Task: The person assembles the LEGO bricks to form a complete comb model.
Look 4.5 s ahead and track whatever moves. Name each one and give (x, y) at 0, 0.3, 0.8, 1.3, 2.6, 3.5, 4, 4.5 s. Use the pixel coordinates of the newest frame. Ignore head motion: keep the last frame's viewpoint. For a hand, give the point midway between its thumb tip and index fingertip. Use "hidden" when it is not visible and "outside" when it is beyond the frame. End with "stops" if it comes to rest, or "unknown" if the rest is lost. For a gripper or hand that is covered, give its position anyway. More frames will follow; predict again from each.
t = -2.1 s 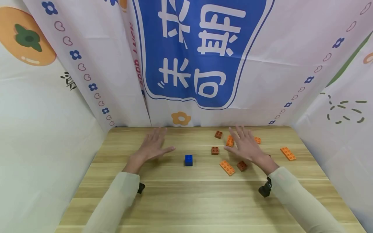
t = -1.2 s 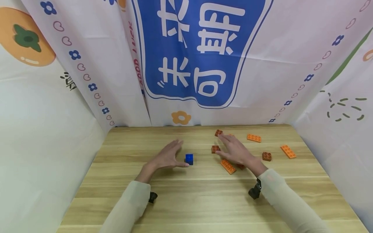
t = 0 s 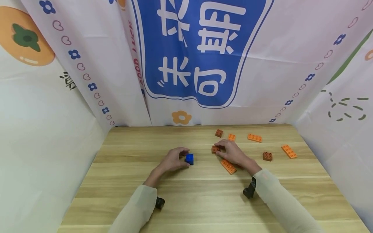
brown square LEGO brick: (216, 149) (215, 149) (213, 149) (206, 151) (195, 153) (191, 154) stops
right hand: (209, 149) (209, 148) (206, 148) (201, 151) (190, 154) (186, 154) stops

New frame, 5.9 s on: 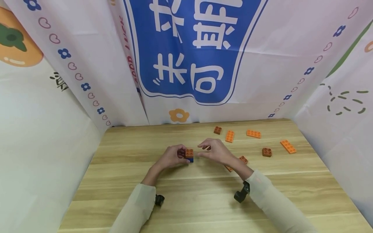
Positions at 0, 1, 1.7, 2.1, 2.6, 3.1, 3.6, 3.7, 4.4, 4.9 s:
flat orange LEGO plate: (228, 168) (228, 168) (226, 162) (226, 162) (226, 162) (222, 160) (216, 157) (214, 156) (204, 153) (199, 151)
right hand: (193, 150) (214, 158) (217, 162) (217, 162) (217, 161) (213, 159) (207, 157) (205, 157) (196, 153) (191, 152)

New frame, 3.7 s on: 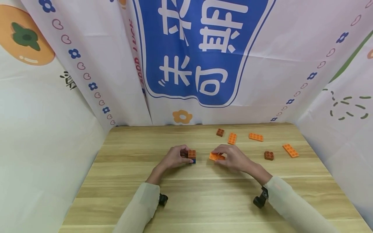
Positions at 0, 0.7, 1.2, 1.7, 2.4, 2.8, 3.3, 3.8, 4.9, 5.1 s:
flat orange LEGO plate: (217, 157) (207, 153) (202, 152) (198, 152) stops
right hand: (208, 157) (199, 154) (194, 153) (189, 153) (187, 153) (186, 153) (186, 153) (186, 153) (187, 152) (190, 151)

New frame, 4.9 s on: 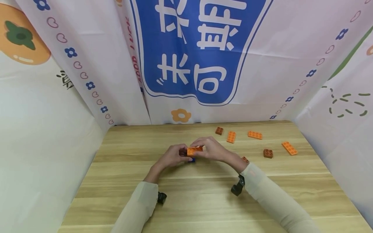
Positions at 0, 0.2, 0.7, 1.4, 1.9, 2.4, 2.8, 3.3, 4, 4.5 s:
brown square LEGO brick: (245, 160) (245, 160) (245, 160) (245, 160) (245, 160) (245, 160) (243, 162) (241, 161) (237, 159) (230, 157)
right hand: (186, 151) (189, 150) (200, 149) (217, 153) (228, 158) (236, 162) (237, 162) (236, 161) (230, 159) (224, 158)

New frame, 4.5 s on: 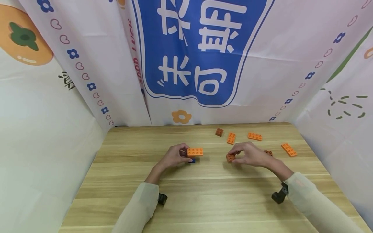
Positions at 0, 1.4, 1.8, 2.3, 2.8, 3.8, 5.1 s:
brown square LEGO brick: (231, 157) (211, 153) (205, 150) (200, 148) (196, 148) (192, 150) (192, 150)
right hand: (224, 159) (205, 153) (199, 151) (194, 150) (189, 149) (186, 149) (185, 150)

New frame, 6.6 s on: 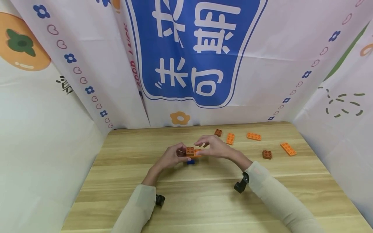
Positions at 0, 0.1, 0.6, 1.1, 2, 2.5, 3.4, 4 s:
right hand: (190, 150) (192, 150) (203, 149) (213, 147) (223, 143) (223, 142) (222, 146) (221, 147)

